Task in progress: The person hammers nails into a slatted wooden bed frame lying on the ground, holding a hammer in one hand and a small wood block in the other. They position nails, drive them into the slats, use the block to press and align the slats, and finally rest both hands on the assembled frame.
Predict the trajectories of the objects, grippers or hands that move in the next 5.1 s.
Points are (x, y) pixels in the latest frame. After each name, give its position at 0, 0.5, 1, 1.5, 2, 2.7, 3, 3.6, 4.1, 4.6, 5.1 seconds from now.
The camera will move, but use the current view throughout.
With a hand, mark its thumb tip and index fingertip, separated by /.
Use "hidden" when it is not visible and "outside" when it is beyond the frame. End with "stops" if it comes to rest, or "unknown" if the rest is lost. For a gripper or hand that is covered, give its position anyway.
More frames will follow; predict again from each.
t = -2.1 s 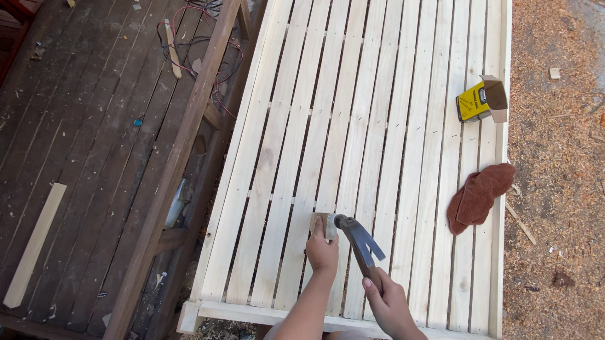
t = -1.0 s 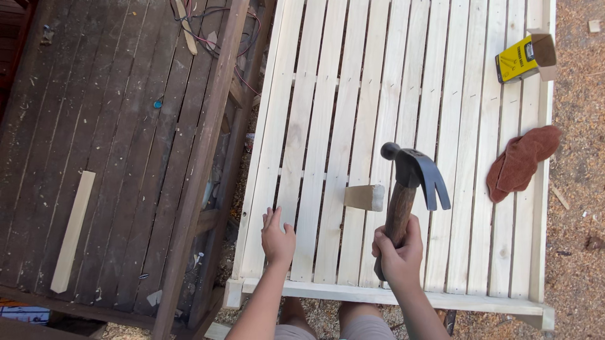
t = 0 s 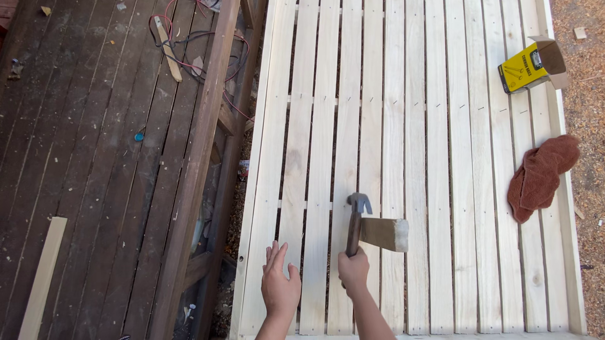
claw hammer with wooden handle: (354, 227) (352, 223) (349, 229) (415, 275) (423, 291) (402, 266) (385, 268) (397, 286) (391, 286) (370, 283) (333, 261)
small tapered wood block: (384, 233) (384, 233) (384, 233) (382, 294) (382, 274) (319, 279) (294, 283) (291, 283) (291, 284) (313, 278) (308, 284)
left hand: (289, 266)/(284, 246) (281, 266)/(276, 246) (294, 262)/(288, 240) (363, 291)/(353, 269) (381, 319)/(350, 281) (328, 300)/(297, 285) (304, 285)/(283, 277) (292, 263)/(296, 274) (290, 261)/(295, 274) (313, 260)/(318, 276) (308, 260)/(313, 275)
right hand: (342, 250)/(343, 249) (339, 251)/(340, 254) (338, 256)/(339, 257) (399, 312)/(402, 310) (413, 328)/(414, 325) (398, 304)/(402, 303) (377, 305)/(380, 302) (383, 321)/(386, 320) (379, 320)/(383, 322) (365, 322)/(368, 323) (336, 275)/(342, 300)

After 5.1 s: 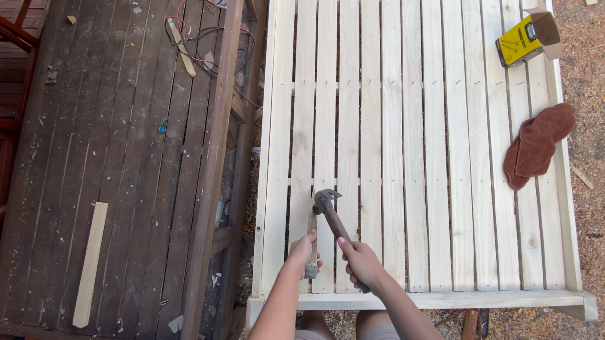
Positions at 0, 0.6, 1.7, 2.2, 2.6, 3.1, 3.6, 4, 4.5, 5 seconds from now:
claw hammer with wooden handle: (337, 227) (363, 238) (339, 208) (338, 206) (352, 204) (345, 203) (349, 229) (327, 242) (312, 278) (308, 275)
small tapered wood block: (312, 240) (308, 233) (306, 230) (306, 230) (308, 235) (277, 240) (281, 244) (282, 227) (283, 219) (282, 220)
left hand: (315, 229)/(321, 242) (311, 231)/(316, 242) (311, 228)/(315, 239) (311, 227)/(317, 240) (312, 233)/(318, 246) (280, 234)/(288, 244) (288, 239)/(291, 251) (284, 213)/(294, 230) (284, 212)/(290, 225) (283, 211)/(291, 224)
right hand: (340, 238)/(346, 260) (359, 245)/(362, 264) (335, 211)/(335, 221) (332, 207)/(335, 215) (352, 206)/(350, 227) (346, 211)/(345, 231) (348, 235)/(349, 254) (329, 261)/(328, 270) (318, 298)/(326, 298) (318, 299)/(325, 297)

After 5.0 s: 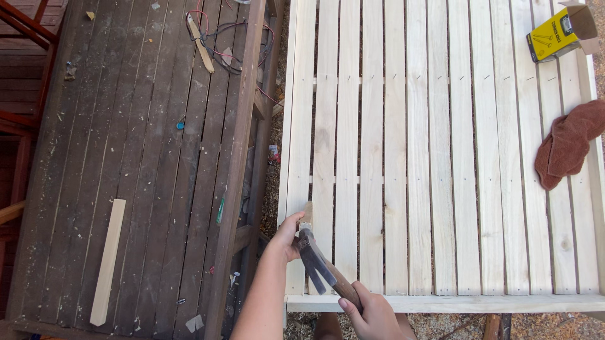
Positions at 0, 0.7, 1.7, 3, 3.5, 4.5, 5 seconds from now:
claw hammer with wooden handle: (331, 276) (384, 260) (394, 258) (378, 273) (329, 216) (332, 202) (355, 216)
small tapered wood block: (306, 219) (305, 225) (338, 226) (333, 226) stops
left hand: (304, 210)/(311, 223) (306, 212)/(312, 229) (335, 222)/(344, 237) (314, 223)/(317, 227) (282, 244)/(286, 239) (279, 223)/(280, 216) (308, 232)/(305, 223)
right hand: (343, 301)/(349, 299) (384, 286)/(381, 293) (394, 281)/(390, 291) (368, 301)/(368, 285) (316, 233)/(321, 232) (316, 215)/(319, 214) (338, 236)/(341, 240)

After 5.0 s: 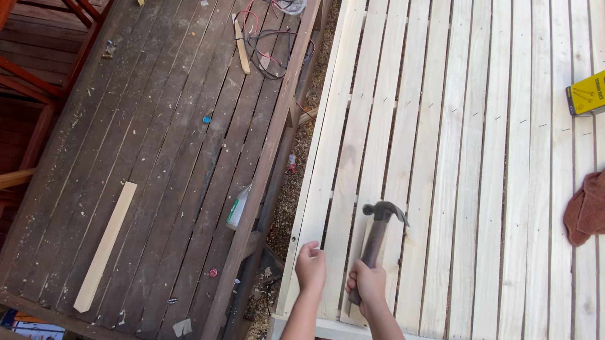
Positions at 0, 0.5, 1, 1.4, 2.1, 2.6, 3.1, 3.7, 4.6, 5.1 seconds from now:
claw hammer with wooden handle: (373, 244) (407, 278) (373, 230) (367, 214) (452, 267) (575, 332) outside outside outside outside
small tapered wood block: (360, 274) (376, 259) (310, 236) (306, 264) outside outside outside outside outside outside
left hand: (320, 252)/(317, 243) (377, 301)/(352, 275) (312, 264)/(282, 261) (302, 265)/(275, 264) (325, 269)/(290, 266) (388, 258)/(375, 256) (462, 277)/(456, 285) (549, 296)/(534, 317) (549, 301)/(552, 307) (543, 302)/(543, 304)
right hand: (353, 262)/(355, 267) (394, 308)/(395, 305) (366, 252)/(368, 251) (362, 240)/(366, 241) (447, 301)/(454, 302) outside outside outside outside outside

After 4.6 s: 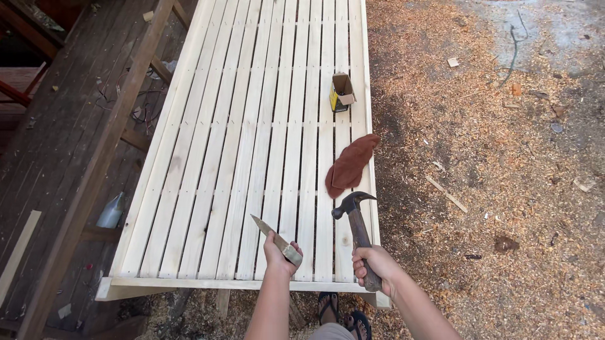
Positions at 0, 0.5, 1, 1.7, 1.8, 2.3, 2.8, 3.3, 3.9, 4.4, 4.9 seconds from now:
claw hammer with wooden handle: (360, 232) (372, 209) (388, 188) (362, 183) (357, 175) (333, 170) (348, 144) (313, 155) (289, 183) (288, 183) (287, 187)
small tapered wood block: (278, 241) (279, 245) (324, 266) (317, 243) (309, 232) (307, 212) (318, 185) (300, 211) (291, 209) (287, 207) (285, 208)
left hand: (269, 229)/(286, 236) (270, 232)/(285, 237) (307, 263)/(321, 262) (300, 237)/(317, 235) (299, 226)/(315, 228) (335, 224)/(313, 237) (342, 201)/(320, 211) (318, 211)/(309, 233) (310, 209)/(299, 227) (307, 203)/(299, 222) (300, 203)/(298, 221)
right hand: (354, 257)/(357, 258) (370, 231)/(370, 229) (393, 206)/(393, 204) (372, 197)/(375, 194) (367, 189)/(370, 187) (345, 180)/(349, 178) (361, 152)/(364, 150) (315, 155)/(329, 158) (301, 183)/(300, 181) stops

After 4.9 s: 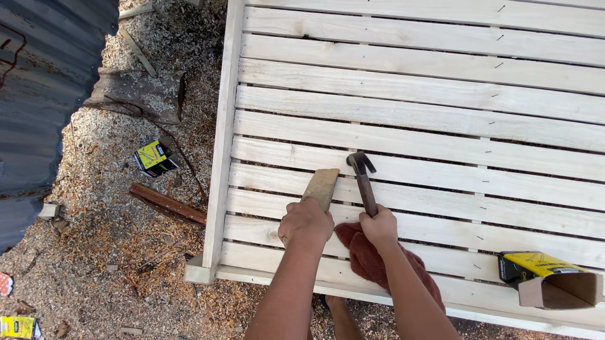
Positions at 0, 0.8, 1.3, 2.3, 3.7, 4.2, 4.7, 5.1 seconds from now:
claw hammer with wooden handle: (365, 190) (365, 190) (405, 286) (532, 315) (398, 194) stops
small tapered wood block: (318, 196) (317, 198) (341, 236) (343, 231) stops
small steel nail: hidden hidden hidden hidden (350, 186) (348, 169) stops
left hand: (329, 217)/(305, 208) (330, 219)/(307, 212) (328, 262)/(316, 228) (512, 265)/(506, 260) (354, 182)/(354, 180) (347, 164)/(348, 163) stops
right hand: (364, 213)/(368, 212) (359, 215)/(362, 215) (389, 306)/(391, 313) (506, 335)/(508, 337) (379, 211)/(383, 218) (374, 213)/(378, 217) stops

